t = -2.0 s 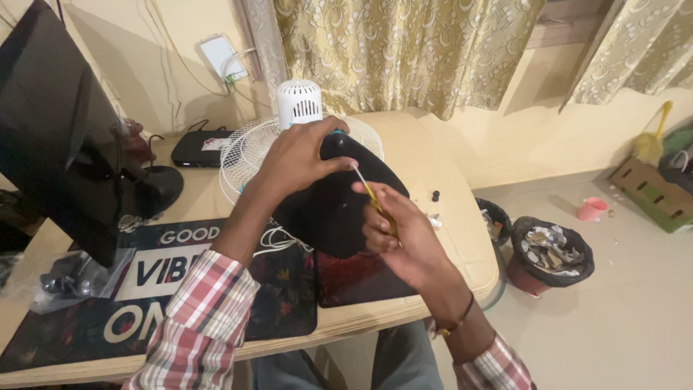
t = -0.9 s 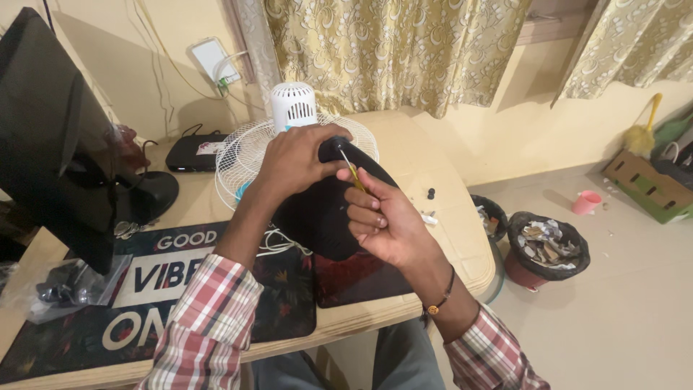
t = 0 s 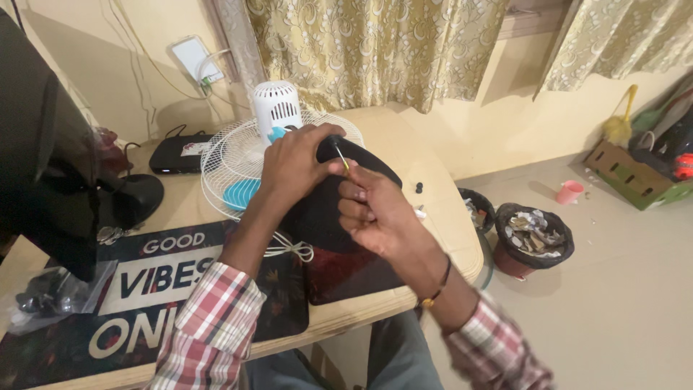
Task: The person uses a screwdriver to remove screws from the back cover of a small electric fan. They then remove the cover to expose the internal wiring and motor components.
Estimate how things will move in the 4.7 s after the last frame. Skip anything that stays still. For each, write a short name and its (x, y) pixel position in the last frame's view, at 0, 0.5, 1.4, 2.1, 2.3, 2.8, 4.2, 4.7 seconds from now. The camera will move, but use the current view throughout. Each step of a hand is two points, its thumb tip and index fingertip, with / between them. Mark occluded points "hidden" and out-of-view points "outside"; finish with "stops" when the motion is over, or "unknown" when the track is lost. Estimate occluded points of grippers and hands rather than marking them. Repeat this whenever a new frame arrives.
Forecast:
yellow-handled screwdriver: (348, 168) (365, 150) (398, 189) (358, 189) (351, 183) (339, 176) (349, 178) (350, 152)
left hand: (341, 164)/(337, 135) (361, 165)/(349, 135) (348, 159)/(336, 131) (335, 158)/(325, 133) (344, 164)/(343, 142) (344, 164)/(336, 140) (354, 165)/(346, 141) (349, 158)/(343, 136)
right hand: (353, 166)/(337, 173) (382, 164)/(382, 164) (386, 189)/(385, 175) (367, 186)/(347, 191) (364, 181)/(342, 187) (349, 170)/(336, 178) (358, 172)/(346, 184) (376, 173)/(371, 148)

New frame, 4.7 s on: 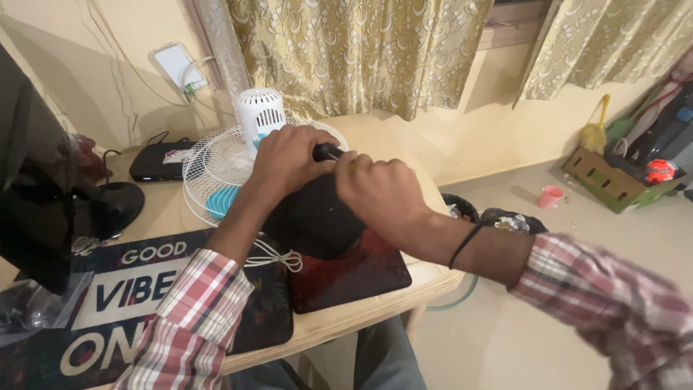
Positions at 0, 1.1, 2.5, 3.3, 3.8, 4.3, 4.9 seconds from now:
white and blue table fan with black base: (305, 198) (287, 204) (296, 206) (306, 203) (306, 205) stops
yellow-handled screwdriver: (337, 159) (398, 159) (369, 178) (351, 188) (351, 187) (357, 189) (358, 181)
left hand: (336, 166)/(331, 144) (329, 173)/(319, 146) (320, 168)/(323, 153) (331, 166)/(335, 147) (332, 169)/(338, 151) (336, 171)/(340, 153) (339, 170)/(342, 153)
right hand: (363, 181)/(357, 156) (398, 165)/(386, 167) (350, 183)/(354, 170) (358, 182)/(335, 186) (360, 182)/(341, 185) (367, 184)/(345, 191) (366, 179)/(348, 192)

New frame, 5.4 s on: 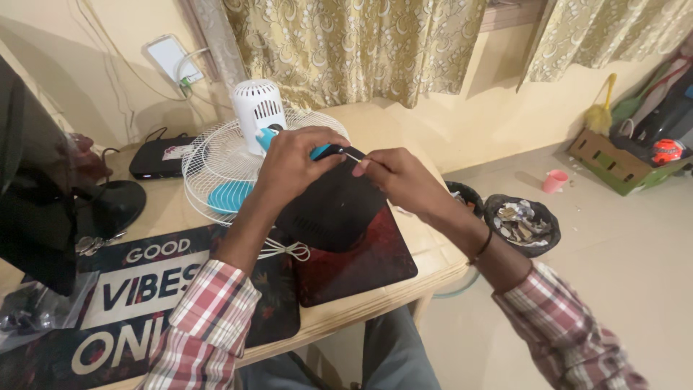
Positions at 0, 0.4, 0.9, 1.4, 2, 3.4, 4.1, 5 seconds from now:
white and blue table fan with black base: (314, 195) (310, 191) (305, 184) (298, 188) (301, 187) (307, 190) (308, 190) (314, 191)
yellow-handled screwdriver: (357, 160) (347, 149) (369, 166) (388, 182) (347, 173) (352, 176) (352, 172) (353, 143)
left hand: (340, 161)/(343, 143) (340, 153)/(341, 135) (333, 145)/(336, 126) (325, 148)/(323, 129) (325, 146)/(329, 126) (333, 150)/(335, 130) (333, 151)/(336, 131) (344, 153)/(344, 135)
right hand: (363, 166)/(358, 179) (373, 165)/(363, 136) (380, 147)/(365, 125) (386, 161)/(363, 165) (352, 163)/(334, 169) (356, 167)/(345, 175) (357, 166)/(343, 170) (380, 168)/(377, 153)

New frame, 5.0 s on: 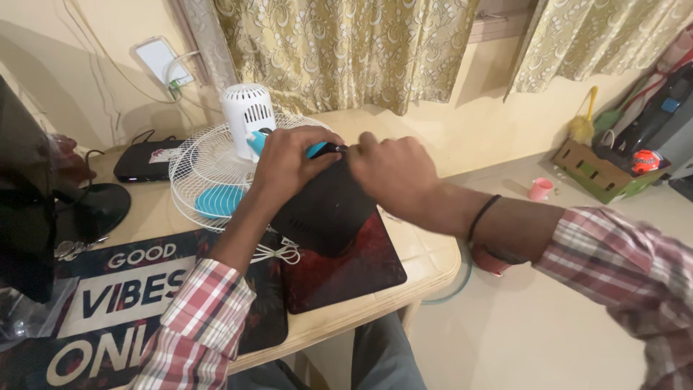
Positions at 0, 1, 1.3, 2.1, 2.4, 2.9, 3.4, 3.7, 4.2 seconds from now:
yellow-handled screwdriver: (345, 149) (372, 154) (378, 186) (345, 179) (346, 180) (349, 179) (360, 177) (359, 160) (339, 147)
left hand: (337, 159)/(337, 141) (322, 155)/(321, 137) (322, 155)/(320, 136) (320, 158)/(323, 138) (321, 159)/(323, 140) (325, 160)/(326, 140) (335, 161)/(333, 143) (338, 162)/(337, 144) (331, 149)/(329, 131)
right hand: (372, 174)/(370, 160) (365, 159)/(367, 148) (386, 190)/(366, 171) (358, 176)/(333, 182) (358, 177)/(332, 180) (361, 177)/(338, 179) (366, 170)/(349, 179) (364, 162)/(357, 173) (376, 167)/(351, 137)

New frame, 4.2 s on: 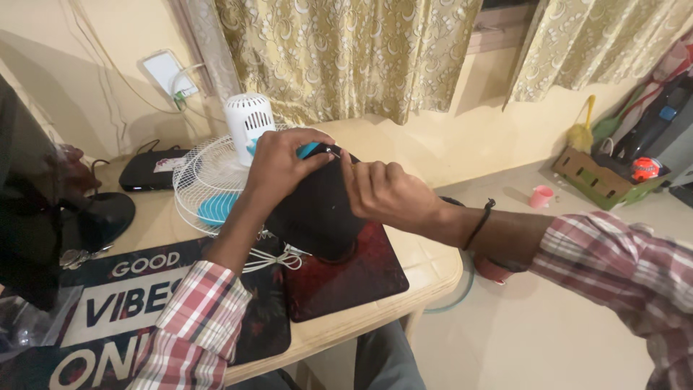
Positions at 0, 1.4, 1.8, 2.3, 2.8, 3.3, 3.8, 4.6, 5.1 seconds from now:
yellow-handled screwdriver: (339, 156) (348, 183) (345, 186) (349, 187) (349, 188) (347, 172) (340, 160) (386, 163) (378, 204)
right hand: (375, 175)/(350, 146) (355, 177)/(336, 182) (352, 181)/(334, 185) (356, 182)/(340, 186) (356, 183)/(340, 191) (352, 177)/(345, 186) (368, 183)/(357, 155) (387, 168)/(372, 148) (377, 189)/(358, 186)

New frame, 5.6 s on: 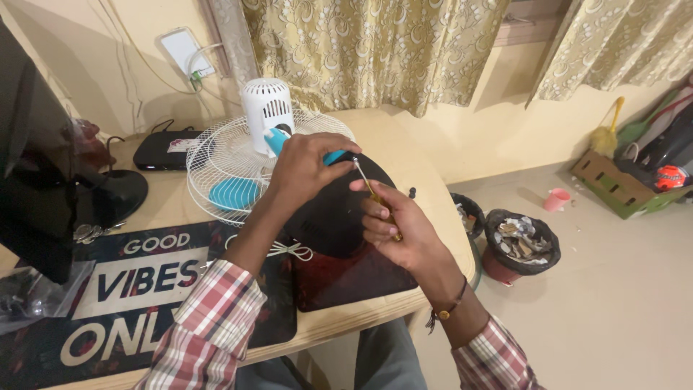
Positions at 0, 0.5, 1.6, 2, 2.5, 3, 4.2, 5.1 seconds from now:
white and blue table fan with black base: (323, 200) (323, 200) (329, 201) (328, 200) (326, 197) (324, 195) (327, 210) (327, 214)
yellow-handled screwdriver: (374, 195) (375, 191) (376, 170) (374, 164) (369, 158) (411, 159) (435, 215) hidden
left hand: (354, 166)/(358, 147) (354, 166)/(356, 148) (361, 169)/(363, 151) (362, 167)/(362, 150) (359, 164)/(360, 146) (359, 162)/(360, 146) (357, 181)/(356, 164) (360, 181)/(359, 165)
right hand: (377, 186)/(358, 188) (380, 182)/(362, 186) (382, 177)/(373, 186) (393, 182)/(388, 172) (405, 163)/(383, 142) (404, 167)/(389, 142) (434, 220)/(436, 208) (403, 184)/(411, 166)

